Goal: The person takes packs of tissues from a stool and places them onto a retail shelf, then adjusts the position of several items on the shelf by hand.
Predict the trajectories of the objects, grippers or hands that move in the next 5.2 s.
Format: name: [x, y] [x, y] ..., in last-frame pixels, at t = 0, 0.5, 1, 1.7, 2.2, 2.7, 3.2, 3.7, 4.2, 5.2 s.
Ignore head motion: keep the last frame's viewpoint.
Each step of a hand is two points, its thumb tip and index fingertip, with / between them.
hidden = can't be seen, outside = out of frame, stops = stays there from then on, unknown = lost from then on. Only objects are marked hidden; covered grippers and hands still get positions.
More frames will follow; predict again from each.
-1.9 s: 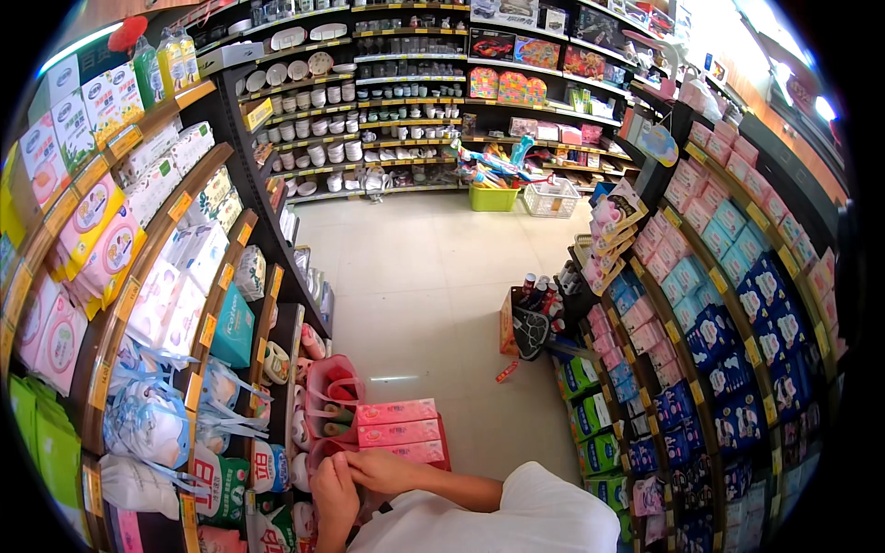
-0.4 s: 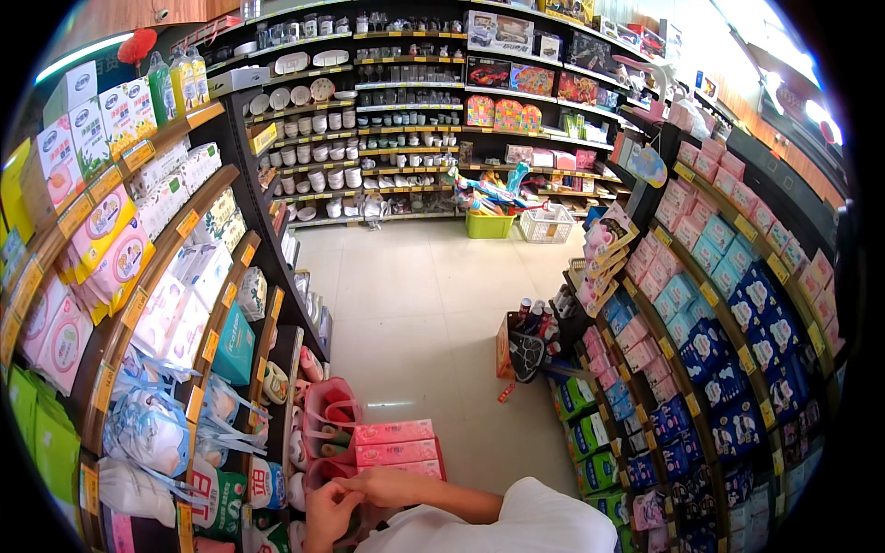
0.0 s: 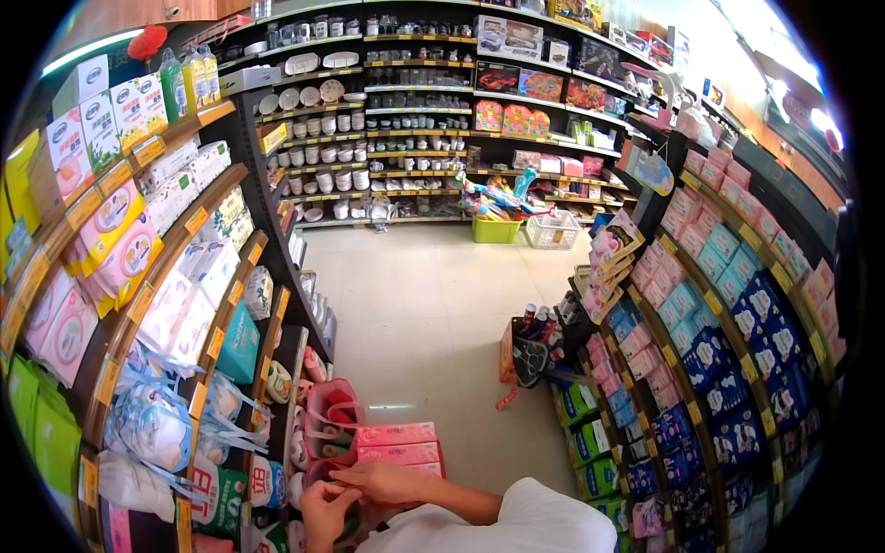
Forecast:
left hand: [352, 491]/[343, 490] [355, 486]/[353, 486] [356, 488]/[366, 486] [361, 501]/[360, 501] [358, 496]/[355, 495] [364, 493]/[373, 489] [353, 504]/[363, 499] [353, 513]/[351, 509] [356, 509]/[361, 505] [356, 511]/[358, 511]
right hand: [357, 491]/[331, 473] [360, 484]/[342, 473] [359, 488]/[357, 481] [371, 504]/[348, 493] [368, 506]/[338, 486] [367, 492]/[355, 482] [359, 504]/[350, 495] [365, 516]/[336, 505] [363, 506]/[346, 500] [367, 510]/[348, 506]

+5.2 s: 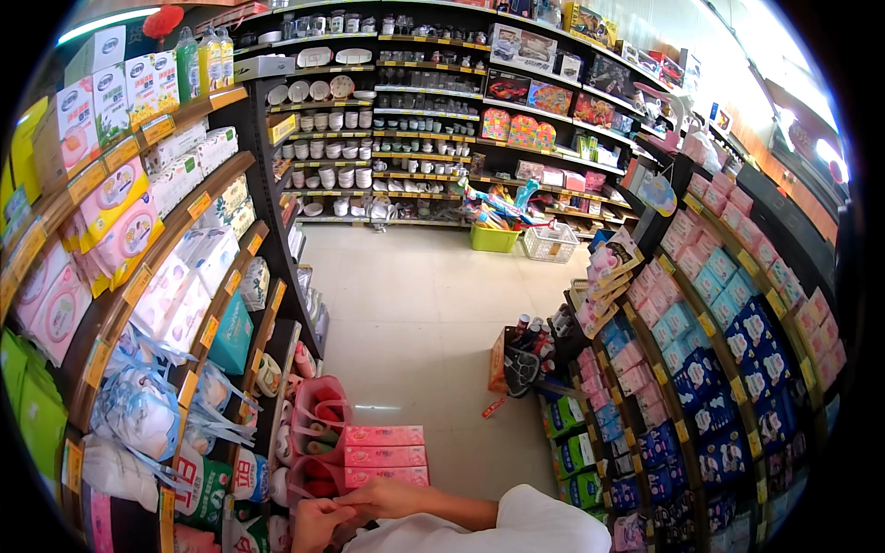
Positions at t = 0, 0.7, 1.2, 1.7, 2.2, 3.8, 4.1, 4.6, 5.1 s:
left hand: [343, 510]/[345, 511] [350, 503]/[370, 502] [362, 508]/[378, 509] [350, 507]/[351, 508] [343, 507]/[341, 503] [337, 519]/[332, 517] [337, 523]/[328, 524] outside/[341, 551] [355, 530]/[341, 539]
right hand: [356, 511]/[337, 505] [354, 505]/[356, 497] [367, 510]/[375, 503] [356, 507]/[354, 502] [347, 502]/[339, 490] [334, 529]/[315, 510] [334, 532]/[313, 516] [355, 547]/[341, 536] [382, 517]/[385, 509]

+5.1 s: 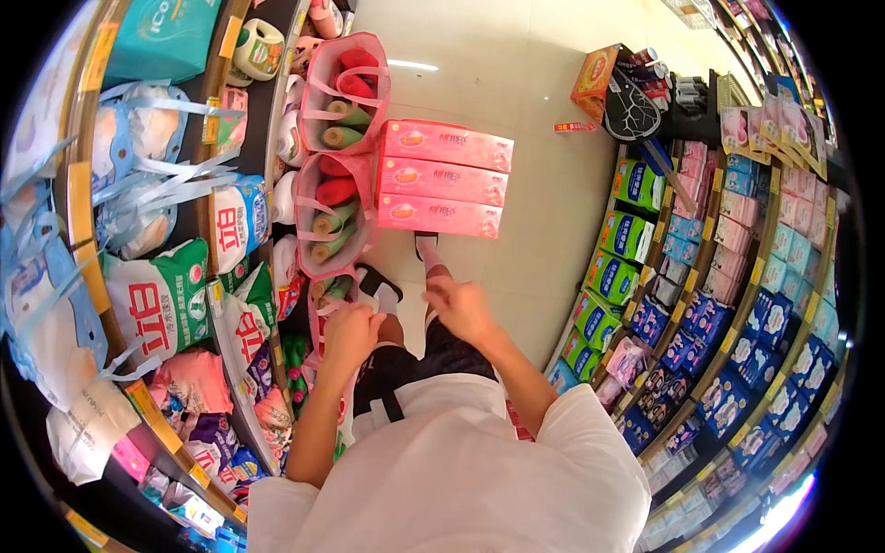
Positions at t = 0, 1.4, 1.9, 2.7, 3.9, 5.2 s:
pink tissue multipack: [438, 216] [396, 228] [239, 429] [134, 426] [134, 460] [134, 460]
pink tissue multipack: [442, 181] [442, 181] [442, 181] [442, 181] [442, 181] [427, 230]
left hand: [388, 314]/[368, 326] [344, 275]/[329, 273] [259, 459]/[245, 461] [156, 447]/[148, 454] [383, 365]/[368, 339] [379, 250]/[369, 235]
right hand: [429, 296]/[433, 280] [464, 199]/[480, 169] [247, 399]/[222, 365] [126, 401]/[98, 371] [387, 348]/[397, 312] [473, 230]/[478, 222]

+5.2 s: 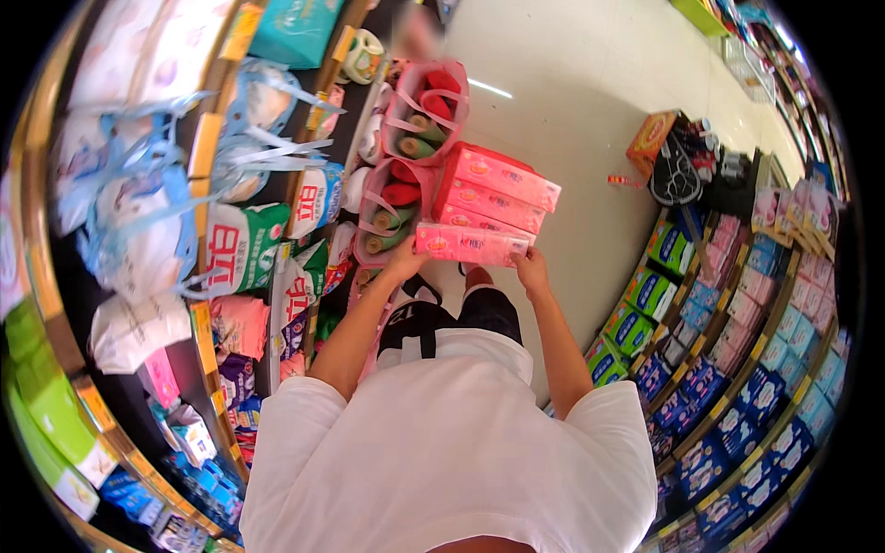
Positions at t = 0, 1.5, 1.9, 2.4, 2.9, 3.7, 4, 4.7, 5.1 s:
pink tissue multipack: [474, 245] [228, 419] [222, 423] [177, 390] [173, 374] stops
left hand: [430, 252]/[424, 238] [262, 427]/[246, 424] [255, 434]/[244, 434] [203, 402]/[197, 399] [188, 384]/[178, 382] [333, 340]/[309, 305] [428, 285]/[407, 246] [474, 194]/[453, 181] [462, 188]/[454, 174]
right hand: [512, 254]/[518, 248] [271, 380]/[248, 344] [246, 376]/[227, 348] [183, 347]/[176, 334] [168, 326]/[162, 314] [404, 323]/[420, 286] [484, 306]/[506, 278] [543, 216]/[553, 210] [533, 207]/[537, 202]

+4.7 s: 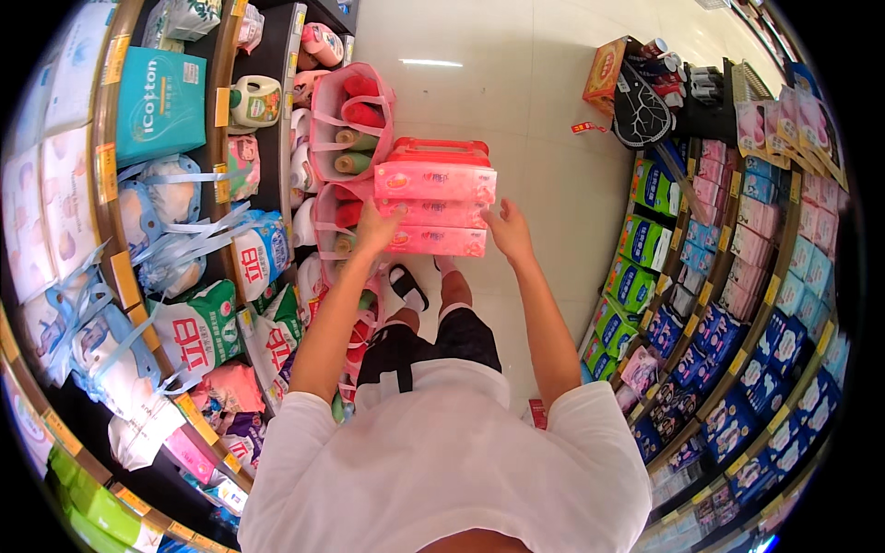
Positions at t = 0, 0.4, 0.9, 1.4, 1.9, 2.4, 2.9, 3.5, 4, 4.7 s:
pink tissue multipack: [434, 182] [436, 183] [434, 197] [402, 234] [365, 257] [291, 326] [241, 437] [201, 464] [199, 456] [198, 456]
left hand: [404, 209]/[382, 198] [396, 202]/[385, 188] [390, 213]/[380, 201] [346, 262]/[336, 251] [318, 295]/[303, 290] [276, 367]/[269, 370] [262, 458]/[249, 462] [226, 474]/[224, 476] [217, 463]/[215, 463] [258, 434]/[225, 419]
right hand: [485, 211]/[498, 198] [477, 199]/[483, 191] [477, 213]/[483, 203] [470, 242]/[482, 223] [444, 249]/[459, 228] [367, 272]/[381, 259] [254, 387]/[249, 379] [191, 432]/[178, 422] [188, 430]/[169, 418] [307, 383]/[299, 343]

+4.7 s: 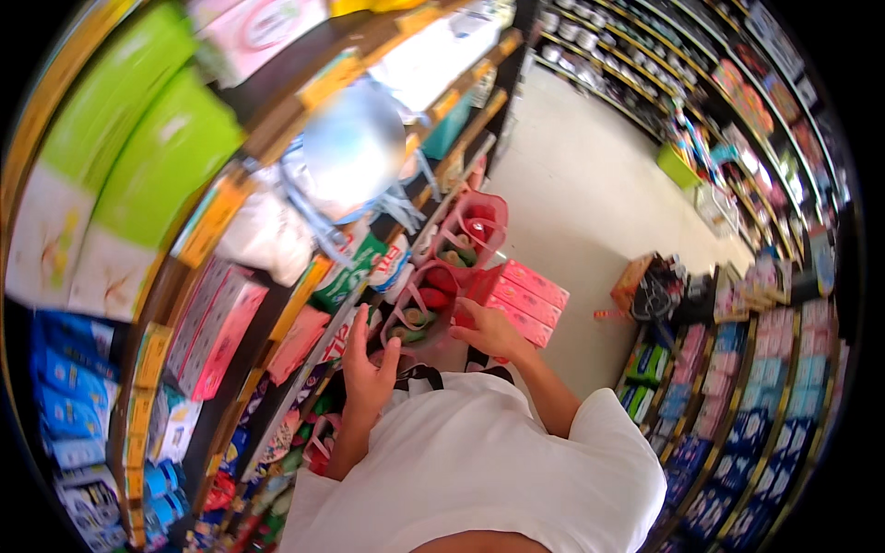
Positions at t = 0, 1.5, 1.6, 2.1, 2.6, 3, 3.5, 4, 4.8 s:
pink tissue multipack: [520, 322] [505, 334] [506, 334] [520, 306] [474, 279] [391, 303] [308, 354] [242, 350] [238, 344]
left hand: [395, 339]/[364, 308] [487, 312]/[479, 304] [487, 312]/[480, 304] [489, 309]/[479, 297] [438, 317]/[418, 301] [371, 373]/[339, 362] [299, 422]/[281, 425] [231, 410]/[207, 412] [214, 398]/[194, 395]
right hand: [456, 330]/[461, 302] [537, 337]/[539, 334] [537, 338]/[539, 335] [550, 329]/[552, 325] [526, 288]/[523, 275] [466, 290]/[461, 262] [375, 311]/[361, 274] [297, 307]/[278, 267] [279, 305]/[265, 261]

